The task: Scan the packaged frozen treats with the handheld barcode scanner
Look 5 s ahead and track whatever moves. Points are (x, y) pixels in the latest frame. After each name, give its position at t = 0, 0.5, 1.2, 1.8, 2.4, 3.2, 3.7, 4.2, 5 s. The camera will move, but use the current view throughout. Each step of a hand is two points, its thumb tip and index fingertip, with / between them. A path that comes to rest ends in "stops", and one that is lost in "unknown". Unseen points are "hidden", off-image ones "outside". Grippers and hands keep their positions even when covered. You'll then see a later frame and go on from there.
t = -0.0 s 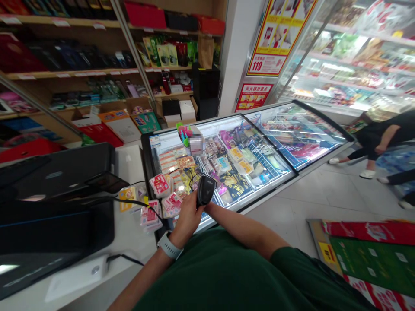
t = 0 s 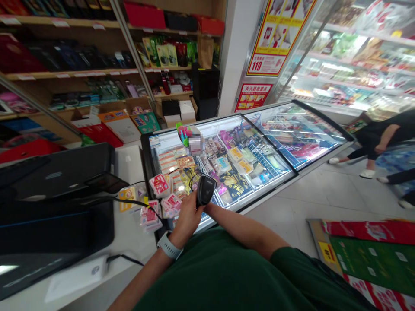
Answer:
black handheld barcode scanner: (205, 190) (205, 189) (205, 190) (207, 190) (208, 190) (207, 192) (204, 192) (208, 192) (215, 193)
red-label treat packet: hidden (197, 176) (209, 172) (209, 173) (210, 173) (225, 164) stops
red-label treat packet: hidden (172, 206) (172, 206) (172, 206) (172, 206) (172, 206) hidden hidden (222, 176)
left hand: (202, 203)/(203, 192) (201, 204)/(203, 190) (202, 202)/(203, 191) (204, 202)/(205, 191) (205, 203)/(206, 191) (203, 205)/(204, 191) (201, 205)/(202, 192) (204, 206)/(206, 192) (210, 205)/(212, 192)

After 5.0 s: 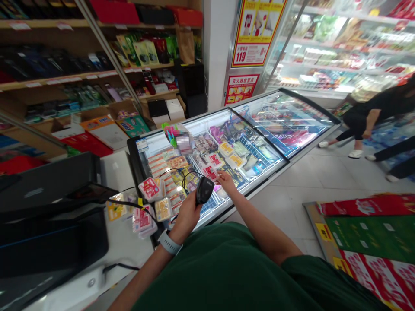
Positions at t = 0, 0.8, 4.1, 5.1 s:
red-label treat packet: (211, 173) (210, 172) (215, 159) (215, 159)
yellow-label treat packet: (163, 209) (163, 209) hidden (210, 170)

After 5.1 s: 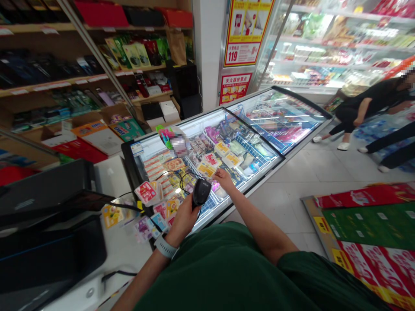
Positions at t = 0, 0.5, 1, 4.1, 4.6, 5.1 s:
black handheld barcode scanner: (201, 192) (201, 191) (202, 190) (200, 194) (198, 194) (192, 190)
yellow-label treat packet: (206, 170) (206, 169) (208, 169) (222, 173) stops
left hand: (199, 205)/(200, 194) (199, 204)/(199, 194) (200, 204)/(200, 193) (195, 209)/(198, 195) (197, 208)/(196, 195) (193, 203)/(191, 192)

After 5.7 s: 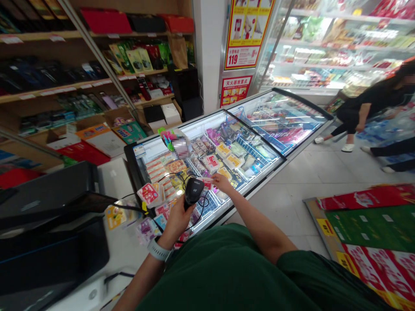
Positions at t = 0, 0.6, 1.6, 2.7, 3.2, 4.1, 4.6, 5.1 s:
red-label treat packet: (206, 183) (207, 170) (211, 172) (226, 174) (226, 174) (226, 174) hidden hidden
purple-label treat packet: hidden hidden hidden hidden hidden (206, 180) (209, 172) (208, 171)
right hand: (212, 183)/(211, 180) (215, 169)/(216, 167) (220, 173)/(221, 171) (197, 202)/(195, 197) unknown

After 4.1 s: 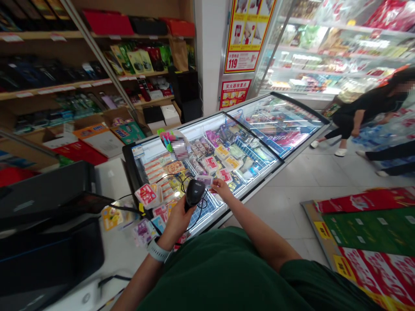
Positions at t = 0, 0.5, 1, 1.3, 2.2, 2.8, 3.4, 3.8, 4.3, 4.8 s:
black handheld barcode scanner: (195, 193) (196, 192) (197, 191) (197, 191) (197, 191) (192, 188) (187, 185) (185, 187) (184, 187) (188, 186)
purple-label treat packet: (204, 181) (208, 173) (207, 173) (207, 173) (207, 173) (225, 176) stops
red-label treat packet: hidden hidden hidden hidden hidden hidden (181, 234) (187, 230) (194, 225) (208, 210)
left hand: (195, 205)/(194, 196) (196, 205)/(195, 195) (196, 204)/(195, 194) (197, 204)/(195, 193) (197, 204)/(195, 192) (193, 200)/(191, 190) (187, 198)/(185, 189) (185, 200)/(184, 189) (186, 199)/(183, 189) (190, 199)/(187, 189)
right hand: (210, 185)/(212, 184) (214, 179)/(217, 177) (213, 178)/(215, 176) (213, 178)/(215, 176) (212, 178)/(215, 176) (227, 180)/(230, 183) (192, 230)/(185, 229) unknown

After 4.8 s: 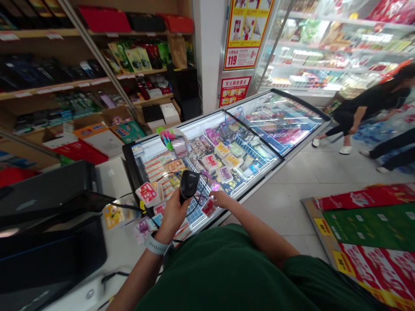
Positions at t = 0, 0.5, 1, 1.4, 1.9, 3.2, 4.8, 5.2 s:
black handheld barcode scanner: (189, 184) (193, 186) (200, 189) (201, 187) (202, 189) (196, 186) (189, 186) (186, 186)
red-label treat packet: (209, 207) (214, 181) (211, 169) (209, 170) (208, 172) hidden (224, 172) (224, 172)
left hand: (190, 197)/(187, 187) (192, 199)/(192, 188) (198, 201)/(199, 192) (199, 200)/(200, 189) (199, 201)/(199, 189) (194, 199)/(194, 188) (189, 200)/(188, 189) (187, 198)/(185, 189)
right hand: (214, 203)/(209, 197) (223, 182)/(220, 177) (219, 173)/(221, 170) (218, 175)/(219, 170) (216, 175)/(218, 171) unknown

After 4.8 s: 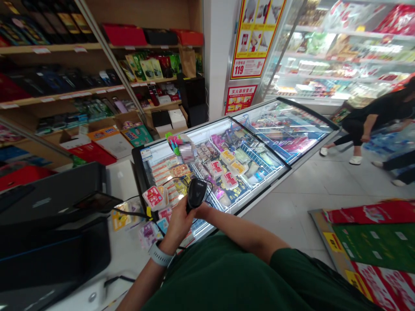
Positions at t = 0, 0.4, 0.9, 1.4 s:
yellow-label treat packet: hidden (203, 195) (212, 174) (212, 171)

